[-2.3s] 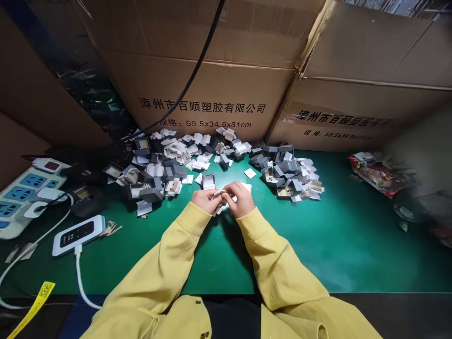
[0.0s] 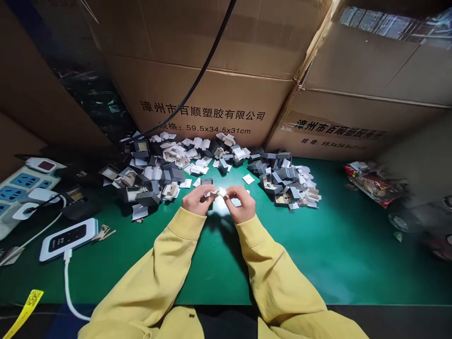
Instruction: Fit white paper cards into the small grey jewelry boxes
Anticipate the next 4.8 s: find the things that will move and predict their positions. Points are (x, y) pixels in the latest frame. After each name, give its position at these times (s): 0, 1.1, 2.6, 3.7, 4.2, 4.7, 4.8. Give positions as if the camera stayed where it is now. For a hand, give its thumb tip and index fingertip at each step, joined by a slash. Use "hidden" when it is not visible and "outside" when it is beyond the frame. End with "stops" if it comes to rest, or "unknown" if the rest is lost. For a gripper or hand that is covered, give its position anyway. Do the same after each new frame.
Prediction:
grey hinged jewelry box: (207, 184) (207, 184) (207, 184) (212, 195) (209, 192) (213, 191) (213, 190)
folded white paper insert: (220, 194) (221, 197) (230, 190) (230, 186) (217, 193) stops
left hand: (216, 192)/(216, 191) (215, 199)/(224, 188) (198, 191)/(197, 165) (210, 200)/(209, 184) (212, 200)/(210, 182) stops
right hand: (225, 196)/(225, 196) (222, 204)/(221, 189) (228, 199)/(229, 189) (228, 192)/(230, 183) (216, 200)/(216, 189) stops

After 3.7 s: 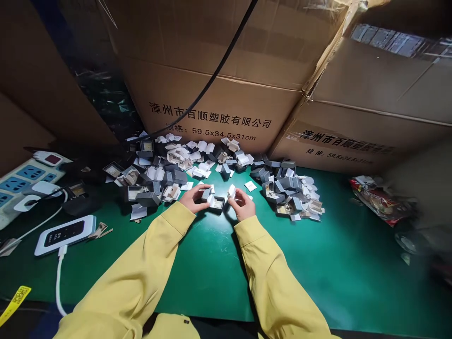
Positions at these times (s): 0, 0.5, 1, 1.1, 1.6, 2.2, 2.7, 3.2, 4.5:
folded white paper insert: (232, 191) (218, 198) (216, 199) (215, 199) (215, 201) (213, 210) (212, 211) (217, 204) hidden
right hand: (229, 198)/(232, 189) (216, 204)/(217, 193) (217, 206)/(217, 195) (218, 206)/(218, 196) (219, 210)/(217, 203) (211, 221)/(210, 214) (213, 220)/(212, 212) (214, 210)/(215, 198) (212, 213)/(212, 212)

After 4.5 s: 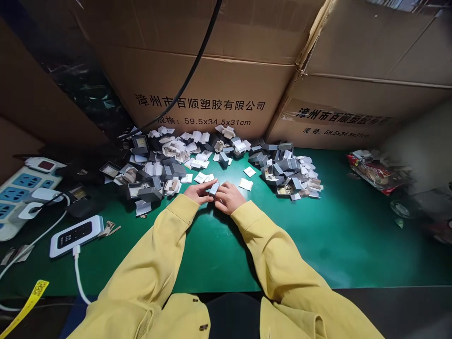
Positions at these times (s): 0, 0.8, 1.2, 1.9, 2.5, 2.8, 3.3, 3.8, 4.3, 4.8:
grey hinged jewelry box: (214, 189) (215, 190) (217, 192) (217, 191) (227, 193) (228, 190) (230, 192) (229, 189) (282, 165) (289, 155)
left hand: (215, 199)/(216, 180) (216, 199)/(218, 181) (210, 194)/(214, 175) (221, 192)/(220, 186) (222, 194)/(224, 186) (221, 193)/(225, 183) (226, 199)/(228, 185) (224, 197)/(226, 183) (276, 175)/(282, 160) (281, 168)/(291, 156)
right hand: (215, 201)/(214, 201) (218, 204)/(215, 201) (228, 188)/(223, 190) (227, 193)/(224, 189) (228, 192)/(231, 196) (228, 191)/(232, 193) (226, 195)/(230, 194) (229, 194)/(230, 187) (285, 170)/(280, 166) (298, 163)/(300, 155)

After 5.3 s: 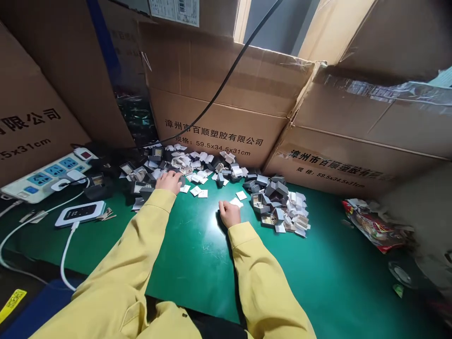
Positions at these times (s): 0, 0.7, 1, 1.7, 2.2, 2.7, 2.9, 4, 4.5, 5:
grey hinged jewelry box: (178, 178) (178, 177) (214, 197) (225, 204) (225, 201) (231, 206) stops
flat white paper card: (236, 202) (236, 202) (235, 205) (240, 206) (248, 198) (246, 200) (258, 198) hidden hidden hidden
left hand: (182, 183)/(184, 176) (184, 177)/(183, 170) (206, 186)/(218, 191) (222, 193)/(232, 198) (220, 191)/(228, 194) (226, 198)/(234, 197) stops
right hand: (222, 201)/(221, 212) (239, 199)/(240, 198) (237, 207)/(245, 202) (241, 206)/(245, 211) (248, 202)/(250, 206) (246, 207)/(242, 201) (252, 205)/(249, 203) (232, 214)/(227, 216) (232, 210)/(228, 211) (231, 207)/(231, 212)

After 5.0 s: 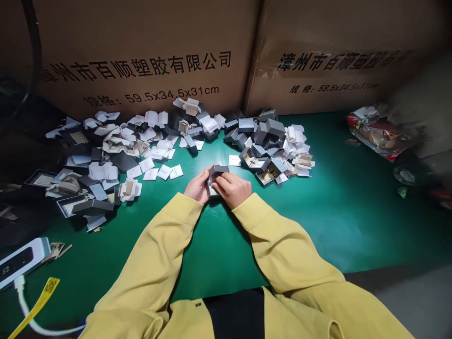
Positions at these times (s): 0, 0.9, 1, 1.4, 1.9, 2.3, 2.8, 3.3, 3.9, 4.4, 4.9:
grey hinged jewelry box: (217, 179) (186, 188) (173, 187) (146, 179) (169, 161) (182, 152) (184, 148) (183, 147) (184, 148) (182, 146) (177, 159)
flat white paper card: hidden (192, 190) (181, 189) (178, 175) (195, 158) (196, 146) (182, 141) (181, 140) (183, 144) (182, 146) (180, 161)
left hand: (209, 170)/(219, 164) (181, 186)/(182, 178) (162, 184)/(163, 173) (131, 177)/(142, 162) (159, 160)/(165, 149) (172, 147)/(179, 144) (175, 141)/(182, 137) (174, 141)/(183, 139) (176, 141)/(184, 142) (175, 142)/(180, 142) unknown
right hand: (214, 181)/(217, 183) (183, 193)/(184, 186) (179, 188)/(178, 180) (172, 181)/(177, 165) (192, 165)/(195, 150) (199, 146)/(200, 137) (192, 139)/(189, 136) (189, 140)/(186, 138) (189, 140)/(186, 139) (185, 147)/(184, 140) (185, 161)/(182, 155)

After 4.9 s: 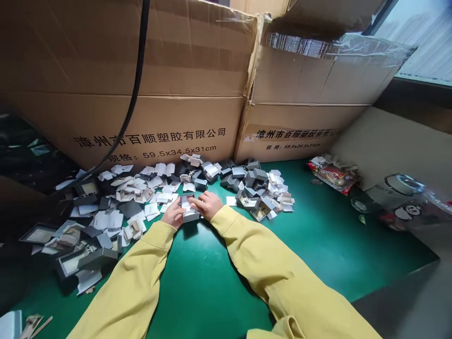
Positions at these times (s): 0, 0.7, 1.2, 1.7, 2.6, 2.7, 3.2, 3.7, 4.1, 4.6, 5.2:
grey hinged jewelry box: (186, 203) (179, 220) (164, 222) (155, 219) (175, 229) (172, 231) (181, 230) (183, 230) (178, 227) (178, 231) (181, 227)
flat white paper card: (188, 204) (180, 220) (170, 224) (158, 221) (175, 230) (172, 232) (182, 229) (184, 226) (180, 228) stops
folded white paper insert: hidden hidden hidden (169, 195) (190, 207) (188, 211) (190, 211) (192, 210) (192, 212) (193, 215) (190, 212)
right hand: (192, 204)/(189, 199) (204, 225)/(187, 214) (203, 221)/(190, 220) (163, 197)/(175, 195) (194, 216)/(196, 210) (195, 218)/(195, 213) (195, 215)/(196, 203) (197, 213)/(201, 200) (200, 211)/(203, 202) (199, 211)/(201, 201) (192, 221)/(192, 207)

